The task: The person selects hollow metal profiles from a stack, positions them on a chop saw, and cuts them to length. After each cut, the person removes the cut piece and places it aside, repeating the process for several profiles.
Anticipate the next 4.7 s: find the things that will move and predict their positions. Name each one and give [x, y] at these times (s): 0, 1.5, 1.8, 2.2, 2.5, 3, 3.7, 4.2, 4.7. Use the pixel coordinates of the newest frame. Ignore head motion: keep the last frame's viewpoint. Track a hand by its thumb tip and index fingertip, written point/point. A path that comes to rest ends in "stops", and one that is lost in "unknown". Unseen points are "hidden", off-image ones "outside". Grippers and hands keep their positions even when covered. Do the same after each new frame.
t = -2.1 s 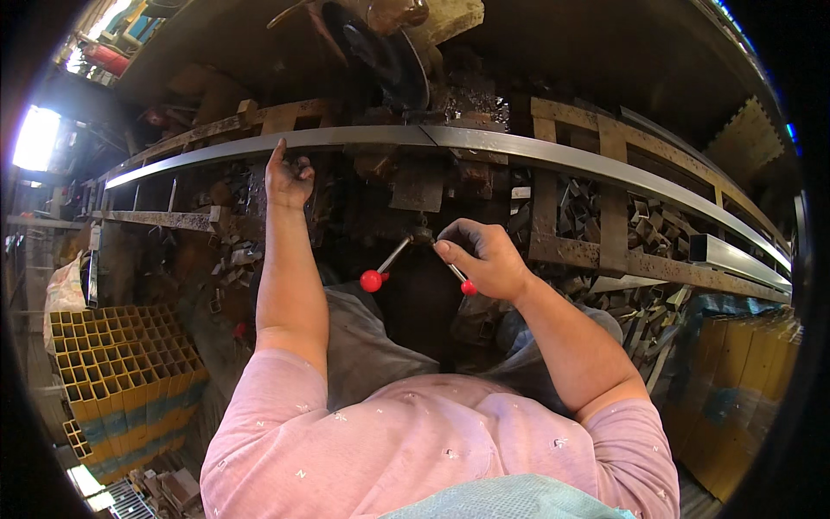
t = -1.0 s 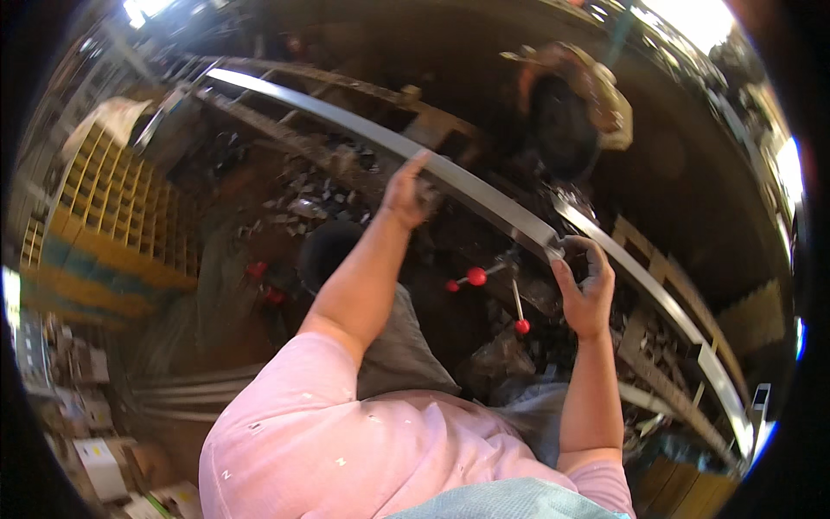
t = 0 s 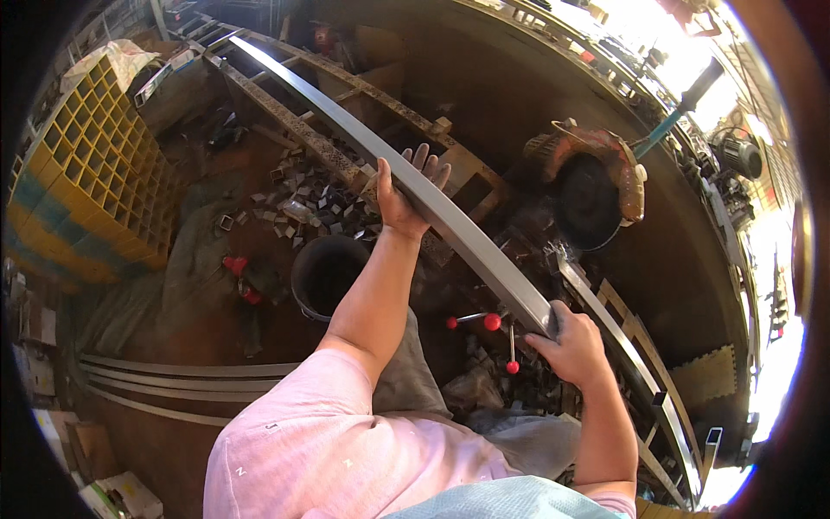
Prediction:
short square steel tube: [396, 166] [577, 209] [567, 204] [505, 147] [457, 98] [458, 71] [493, 19] stops
long square steel tube: [632, 357] [632, 357] [632, 357] [632, 357] [632, 357] [632, 357] [632, 357] [664, 369] [692, 397]
left hand: [374, 160]/[410, 151] [589, 234]/[598, 255] [586, 265]/[568, 244] [418, 362]/[454, 274] [387, 260]/[349, 233] [353, 172]/[326, 167] [379, 236]/[360, 204] [408, 280]/[400, 250] [572, 330]/[603, 308]
right hand: [531, 340]/[552, 313] outside [538, 478]/[536, 478] [484, 240]/[460, 256] [397, 170]/[372, 194] [507, 309]/[479, 313] [605, 331]/[587, 329] [610, 314]/[601, 316] [610, 330]/[595, 350]

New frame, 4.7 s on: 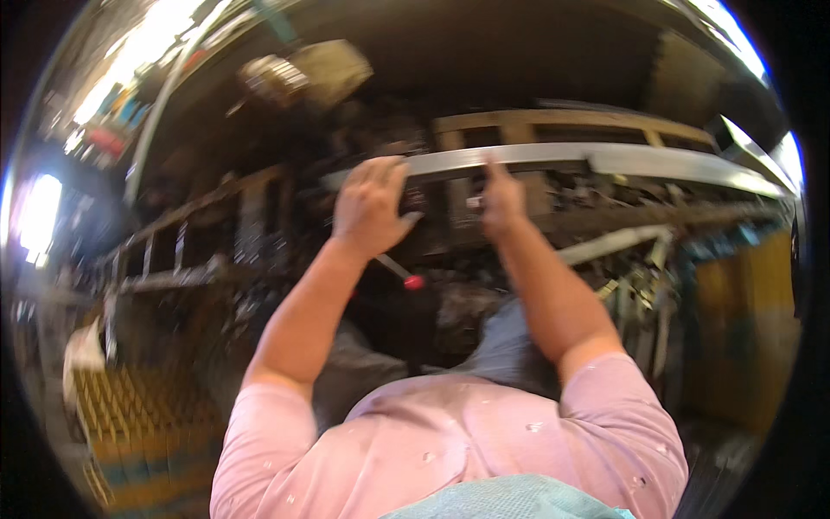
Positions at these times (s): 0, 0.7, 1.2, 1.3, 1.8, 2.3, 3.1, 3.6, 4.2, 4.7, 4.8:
long square steel tube: [558, 152] [591, 181] [450, 170] [437, 162] [396, 153] [385, 148] [313, 169] [317, 170] [320, 175] [342, 172] [342, 174]
left hand: [412, 210]/[407, 165] [238, 241]/[246, 221] [249, 224]/[246, 208] [250, 217]/[247, 202] [254, 201]/[257, 185] [248, 201]/[254, 191] [293, 197]/[297, 183] [241, 214]/[238, 204] [234, 210]/[230, 201] [278, 199]/[277, 186] [268, 201]/[268, 189]
right hand: [485, 154]/[491, 186] [584, 159]/[572, 148] [517, 149]/[493, 147] [510, 143]/[490, 143] [472, 140]/[474, 157] [499, 123]/[536, 126] [521, 136]/[545, 131] [531, 136]/[558, 134] [520, 136]/[539, 132] [535, 136]/[560, 133] [526, 138]/[550, 133]

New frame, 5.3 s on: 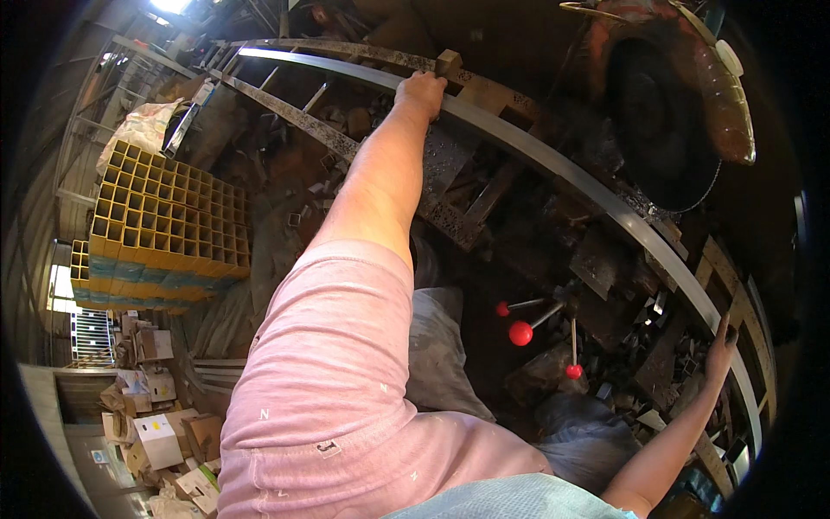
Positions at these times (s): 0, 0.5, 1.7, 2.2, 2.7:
long square steel tube: [616, 208] [611, 205] [643, 230] [641, 223] [617, 204]
vise handwheel with red knobs: [567, 301] [567, 301] [538, 272] [558, 284] [576, 291]
left hand: [434, 95]/[439, 87] [414, 94]/[428, 77] [532, 381]/[541, 374] [599, 382]/[603, 367] [565, 284]/[535, 274]
right hand: [724, 316]/[735, 325] [712, 313]/[726, 312] [706, 286]/[712, 299] [691, 286]/[701, 283] [557, 332]/[581, 333]

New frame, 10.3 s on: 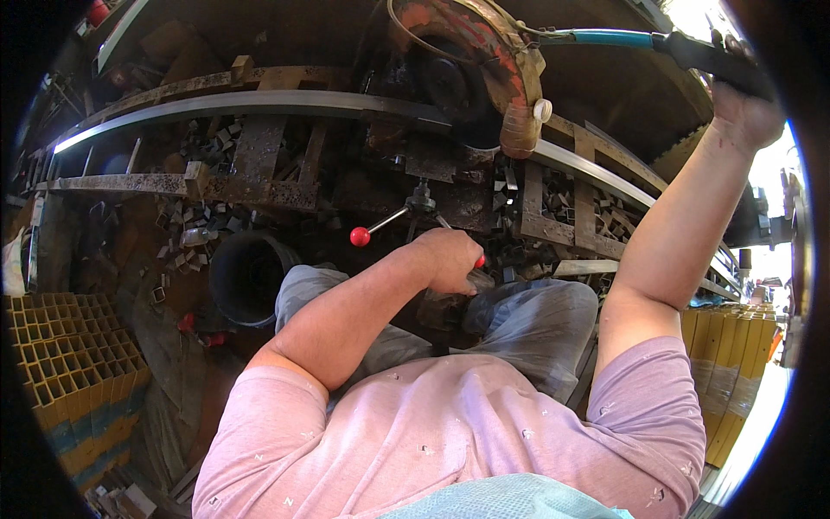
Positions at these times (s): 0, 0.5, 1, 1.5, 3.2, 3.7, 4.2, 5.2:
chop saw head with teal lever: hidden hidden [474, 70] [474, 72] hidden hidden [430, 49] [430, 49]
left hand: [467, 293]/[464, 267] [467, 292]/[464, 267] [466, 291]/[464, 268] [466, 293]/[465, 269] [478, 287]/[471, 268] [479, 292]/[471, 274] [476, 278]/[470, 260] [364, 230]/[350, 226]

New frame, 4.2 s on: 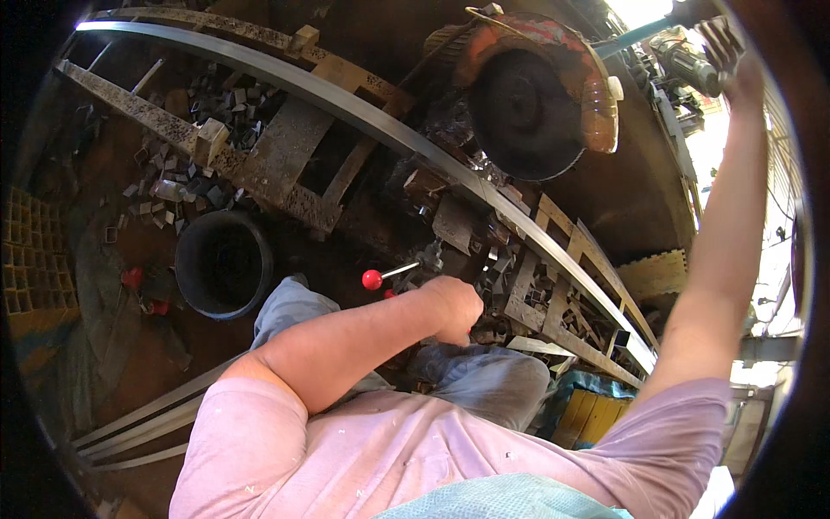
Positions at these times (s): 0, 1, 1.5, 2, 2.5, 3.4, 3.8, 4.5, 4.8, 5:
short square steel tube: [292, 77] [292, 77] [292, 77] [292, 77] [292, 77] [298, 92] [314, 85] [300, 118] [254, 102] [218, 89]
vise handwheel with red knobs: [429, 262] [409, 245] [385, 237] [388, 237] [457, 275] [435, 265] stops
left hand: [458, 341]/[454, 323] [353, 258]/[339, 249] [374, 273]/[352, 268] [443, 287]/[431, 303] [444, 374]/[445, 348] [332, 104]/[321, 101] [335, 89]/[332, 91] [322, 111]/[326, 113] [336, 121]/[346, 125] [340, 118]/[357, 124]

